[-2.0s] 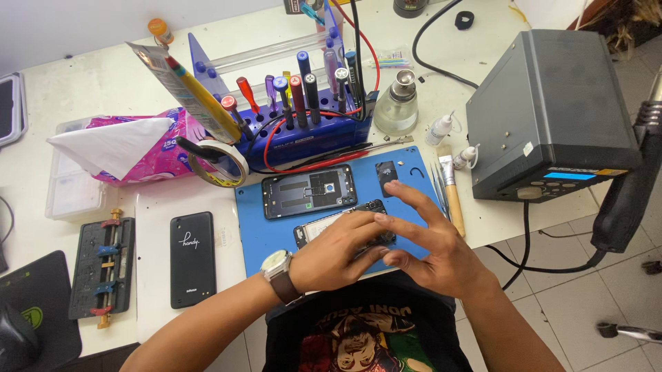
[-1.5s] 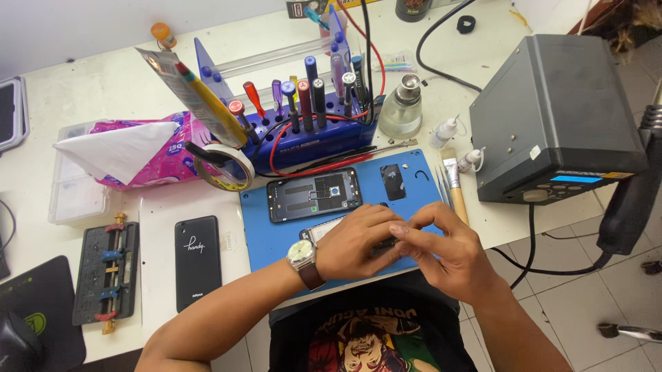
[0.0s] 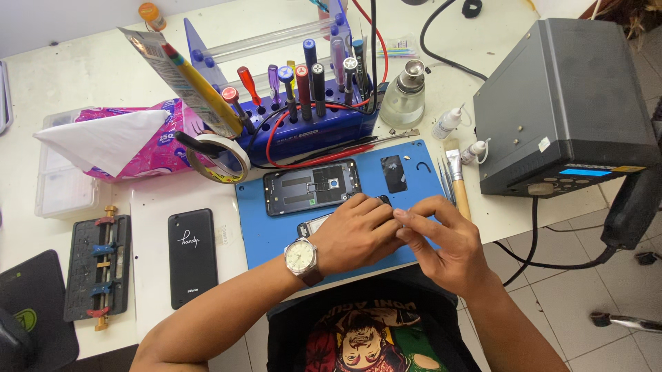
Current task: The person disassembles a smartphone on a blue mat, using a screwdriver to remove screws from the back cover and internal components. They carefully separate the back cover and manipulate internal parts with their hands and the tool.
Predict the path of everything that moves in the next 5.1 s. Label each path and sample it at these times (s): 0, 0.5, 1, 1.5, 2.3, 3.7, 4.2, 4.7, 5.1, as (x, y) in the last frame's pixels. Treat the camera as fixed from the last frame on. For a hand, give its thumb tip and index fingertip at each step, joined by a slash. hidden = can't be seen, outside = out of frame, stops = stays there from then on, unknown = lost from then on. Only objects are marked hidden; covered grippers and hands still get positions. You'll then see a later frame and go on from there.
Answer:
gold precision screwdriver: hidden (398, 223) (403, 227) (402, 230) (405, 222) (416, 206) (415, 206) (412, 210) (392, 222)
left hand: (403, 238)/(395, 227) (402, 237)/(391, 230) (401, 236)/(392, 231) (400, 243)/(395, 230) (394, 248)/(391, 229) (390, 225)/(386, 223) (388, 224)/(385, 222) (368, 228)/(370, 209) (358, 237)/(356, 234)
right hand: (404, 228)/(396, 212) (403, 230)/(394, 215) (406, 226)/(395, 208) (406, 228)/(398, 211) (401, 229)/(396, 204) (420, 201)/(427, 177) (419, 200)/(426, 174) (412, 205)/(417, 180) (389, 221)/(389, 198)

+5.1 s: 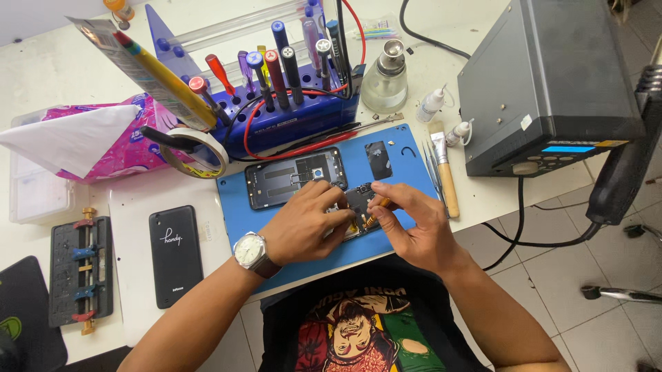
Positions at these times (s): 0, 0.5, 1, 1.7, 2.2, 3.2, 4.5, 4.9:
gold precision screwdriver: (376, 209) (369, 205) (351, 220) (352, 223) (368, 214) (358, 215) stops
left hand: (345, 225)/(343, 223) (344, 223)/(343, 221) (345, 225)/(343, 221) (335, 205)/(345, 197) (332, 201)/(343, 191) (337, 204)/(339, 203) (339, 208)/(343, 203) (338, 209)/(345, 202)
right hand: (374, 207)/(372, 184) (371, 206)/(365, 185) (357, 222)/(346, 207) (359, 227)/(341, 214) (359, 223)/(349, 202) (357, 225)/(343, 202) (355, 224)/(345, 193) (353, 224)/(345, 189)

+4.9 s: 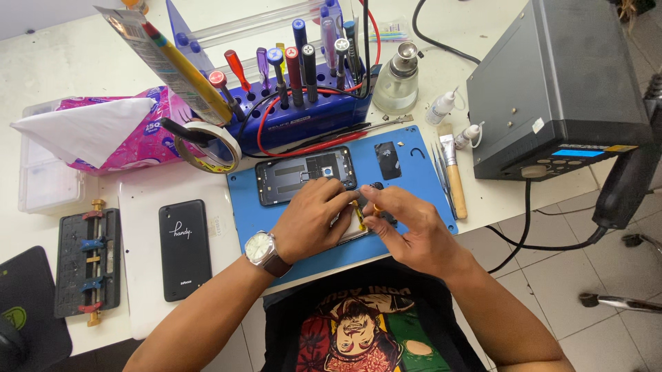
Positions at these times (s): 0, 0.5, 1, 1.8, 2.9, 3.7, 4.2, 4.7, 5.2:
gold precision screwdriver: (373, 211) (394, 191) (382, 144) (370, 150) (327, 180) (309, 182) (305, 186) (305, 187) (300, 191)
left hand: (350, 207)/(357, 201) (362, 219)/(361, 210) (340, 185)/(340, 188) (339, 182)/(339, 184) (312, 249)/(288, 211) (319, 255)/(300, 208) (312, 246)/(299, 206) stops
right hand: (366, 222)/(361, 187) (392, 194)/(398, 159) (385, 134)/(393, 101) (366, 144)/(385, 112) (322, 175)/(320, 142) (303, 183)/(295, 147) (299, 185)/(292, 160) (299, 188)/(291, 165) (291, 196)/(280, 174)

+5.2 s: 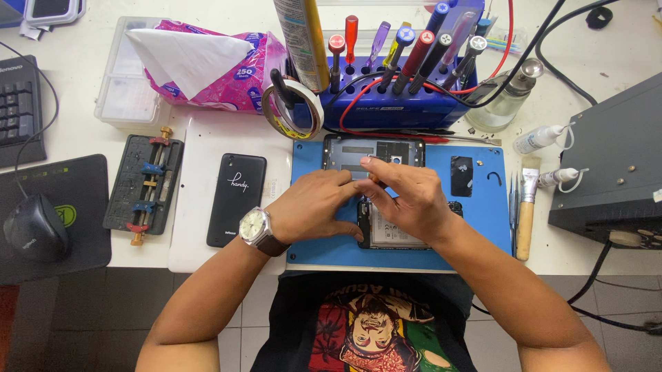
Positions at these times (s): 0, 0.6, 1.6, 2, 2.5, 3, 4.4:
left hand: (360, 240)/(361, 194) (366, 197)/(373, 200) (374, 200)/(374, 196) (372, 198)/(374, 193) (374, 202)/(371, 195) (374, 201)/(364, 193) (369, 221)/(367, 190)
right hand: (363, 184)/(361, 159) (390, 214)/(360, 169) (372, 190)/(365, 171) (373, 185)/(369, 161) (369, 197)/(366, 173) (368, 195)/(367, 172) (368, 195)/(361, 168)

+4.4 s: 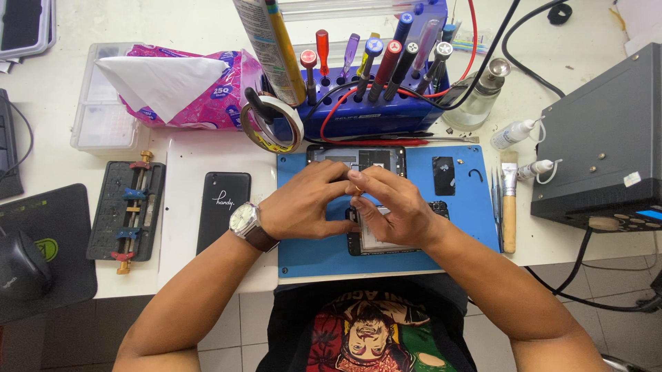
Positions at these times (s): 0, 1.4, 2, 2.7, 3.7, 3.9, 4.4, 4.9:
gold precision screwdriver: (358, 193) (361, 190) (372, 180) (376, 176) (376, 169) (375, 170) (359, 192) (356, 198)
left hand: (358, 228)/(353, 198) (360, 234)/(351, 195) (340, 206)/(342, 201) (348, 210)/(346, 208) (351, 189)/(347, 191) (350, 184)/(347, 185) (347, 179)/(340, 184) (344, 181)/(329, 193)
right hand: (353, 202)/(343, 177) (354, 200)/(350, 171) (368, 181)/(379, 144) (372, 176)/(384, 141) (371, 165)/(385, 129) (370, 167)/(381, 131) (353, 201)/(347, 172) (349, 206)/(343, 179)

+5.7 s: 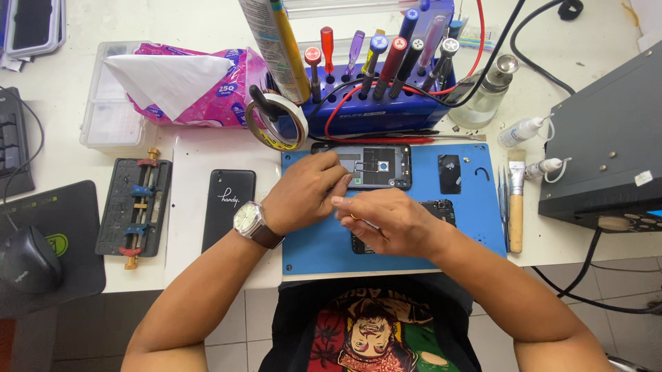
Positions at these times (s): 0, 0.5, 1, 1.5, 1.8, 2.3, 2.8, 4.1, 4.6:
gold precision screwdriver: (352, 217) (357, 209) (359, 210) (359, 211) (356, 211) (360, 210) (361, 212) (365, 208) (362, 206)
left hand: (349, 178)/(339, 185) (351, 188)/(345, 191) (352, 221)/(359, 210) (367, 222)/(363, 229) (366, 220)/(364, 226) (365, 217)/(376, 222) (368, 224)/(368, 224) (367, 226)/(358, 220) (354, 200)/(355, 207)
right hand: (346, 218)/(329, 198) (354, 216)/(342, 192) (363, 215)/(347, 202) (360, 216)/(350, 200) (357, 215)/(349, 195) (358, 215)/(358, 194) (363, 213)/(353, 200) (362, 214)/(359, 191) (360, 215)/(353, 195)

